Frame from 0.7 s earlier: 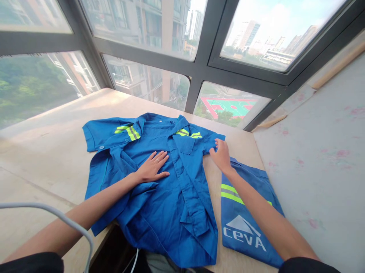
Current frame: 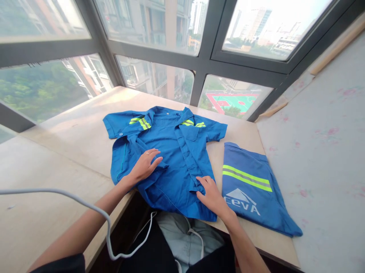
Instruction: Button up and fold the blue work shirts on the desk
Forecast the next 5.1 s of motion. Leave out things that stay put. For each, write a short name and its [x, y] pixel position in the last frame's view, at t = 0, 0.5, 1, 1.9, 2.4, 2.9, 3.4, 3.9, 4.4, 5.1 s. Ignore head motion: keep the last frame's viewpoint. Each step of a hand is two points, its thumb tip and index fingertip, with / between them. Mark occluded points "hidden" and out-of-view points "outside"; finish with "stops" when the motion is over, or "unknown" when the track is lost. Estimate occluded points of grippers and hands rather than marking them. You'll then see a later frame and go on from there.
blue short-sleeved work shirt with reflective stripes: [168, 155] [167, 155] [168, 157] [159, 168] [163, 164] [170, 163] [168, 161] [167, 160] [169, 160] [173, 160]
left hand: [160, 160]/[160, 153] [140, 185]/[133, 173] [133, 184]/[139, 177] [47, 200]/[44, 199] unknown
right hand: [199, 191]/[196, 178] [207, 178]/[204, 177] [171, 210]/[168, 193] [204, 206]/[199, 198] [201, 189]/[202, 178] [203, 190]/[202, 179] [206, 181]/[205, 175] [171, 198]/[163, 182] [186, 197]/[199, 172] [196, 192]/[198, 173]

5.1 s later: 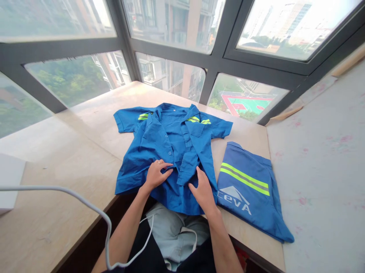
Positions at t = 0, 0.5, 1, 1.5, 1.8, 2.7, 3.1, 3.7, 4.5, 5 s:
right hand: [191, 183]/[196, 166] [182, 173]/[195, 161] [179, 175]/[182, 157] [186, 176]/[186, 167] [183, 171]/[186, 171] [176, 185]/[176, 171] [182, 180]/[178, 177] [166, 199]/[165, 183] [175, 160]/[174, 155] [166, 162]/[174, 150]

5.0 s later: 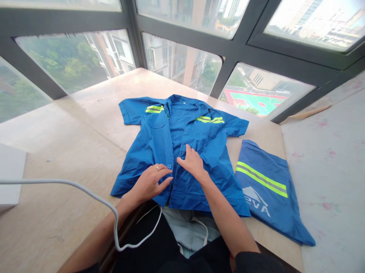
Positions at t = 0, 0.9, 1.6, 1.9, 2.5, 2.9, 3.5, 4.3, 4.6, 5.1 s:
left hand: [171, 179]/[172, 173] [177, 157]/[170, 162] [176, 164]/[173, 165] [173, 163]/[172, 166] [170, 170]/[168, 169] [171, 167]/[170, 169] [171, 165]/[172, 166] [176, 160]/[176, 162] [177, 161]/[176, 163] [175, 169]/[176, 165]
right hand: [179, 158]/[186, 145] [184, 163]/[184, 150] [181, 162]/[184, 148] [189, 165]/[182, 155] [183, 164]/[182, 166] [178, 162]/[178, 164] [175, 165]/[176, 166] [177, 166]/[178, 169] [177, 166]/[178, 168] [175, 166]/[176, 162]

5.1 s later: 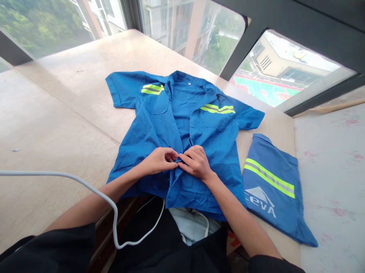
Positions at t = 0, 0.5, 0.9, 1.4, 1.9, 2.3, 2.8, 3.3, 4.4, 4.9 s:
left hand: [177, 166]/[178, 160] [173, 161]/[177, 161] [173, 160]/[176, 161] [175, 161]/[178, 158] [176, 162]/[181, 156] [176, 159]/[178, 159] [177, 157]/[177, 157] stops
right hand: [178, 162]/[179, 158] [179, 161]/[178, 158] [178, 161]/[178, 158] [181, 159]/[178, 159] [179, 160]/[179, 156] [181, 157]/[180, 152] [188, 158]/[185, 159] [183, 160]/[179, 162] [180, 160]/[178, 165] [181, 161]/[178, 166]

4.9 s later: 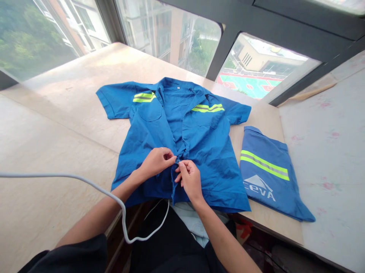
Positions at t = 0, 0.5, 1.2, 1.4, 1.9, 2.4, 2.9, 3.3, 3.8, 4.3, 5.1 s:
left hand: [176, 157]/[173, 162] [176, 160]/[173, 164] [175, 159]/[172, 164] [169, 152]/[169, 147] [159, 162]/[155, 141] [142, 166]/[138, 144] [131, 160]/[126, 151] [170, 128]/[167, 120] [160, 116]/[155, 116] [155, 114]/[156, 119] [170, 131]/[170, 124]
right hand: [180, 162]/[179, 167] [179, 162]/[177, 167] [191, 159]/[186, 152] [202, 155]/[197, 142] [196, 161]/[199, 148] [198, 162]/[203, 149] [198, 164]/[205, 151] [192, 145]/[188, 136] [171, 115]/[166, 112] [163, 101]/[164, 104] [181, 120]/[173, 118]

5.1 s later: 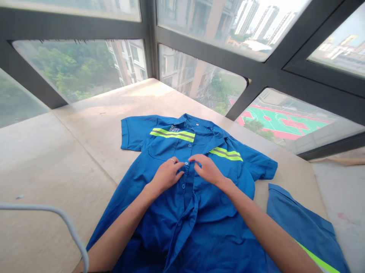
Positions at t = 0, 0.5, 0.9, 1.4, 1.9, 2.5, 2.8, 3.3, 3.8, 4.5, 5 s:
left hand: [183, 173]/[184, 164] [199, 193]/[192, 192] [197, 186]/[193, 190] [192, 181]/[190, 185] [188, 184]/[187, 184] [181, 186]/[183, 187] [183, 187]/[185, 187] [187, 184]/[186, 182] [189, 183]/[188, 183] [185, 189]/[189, 186] [184, 186]/[188, 185]
right hand: [197, 164]/[188, 160] [199, 190]/[195, 189] [206, 194]/[202, 195] [203, 188]/[197, 181] [193, 188]/[190, 180] [191, 185]/[191, 187] [188, 187]/[189, 187] [189, 188]/[190, 189] [191, 189]/[190, 191] [190, 188]/[189, 187] [189, 187]/[188, 186]

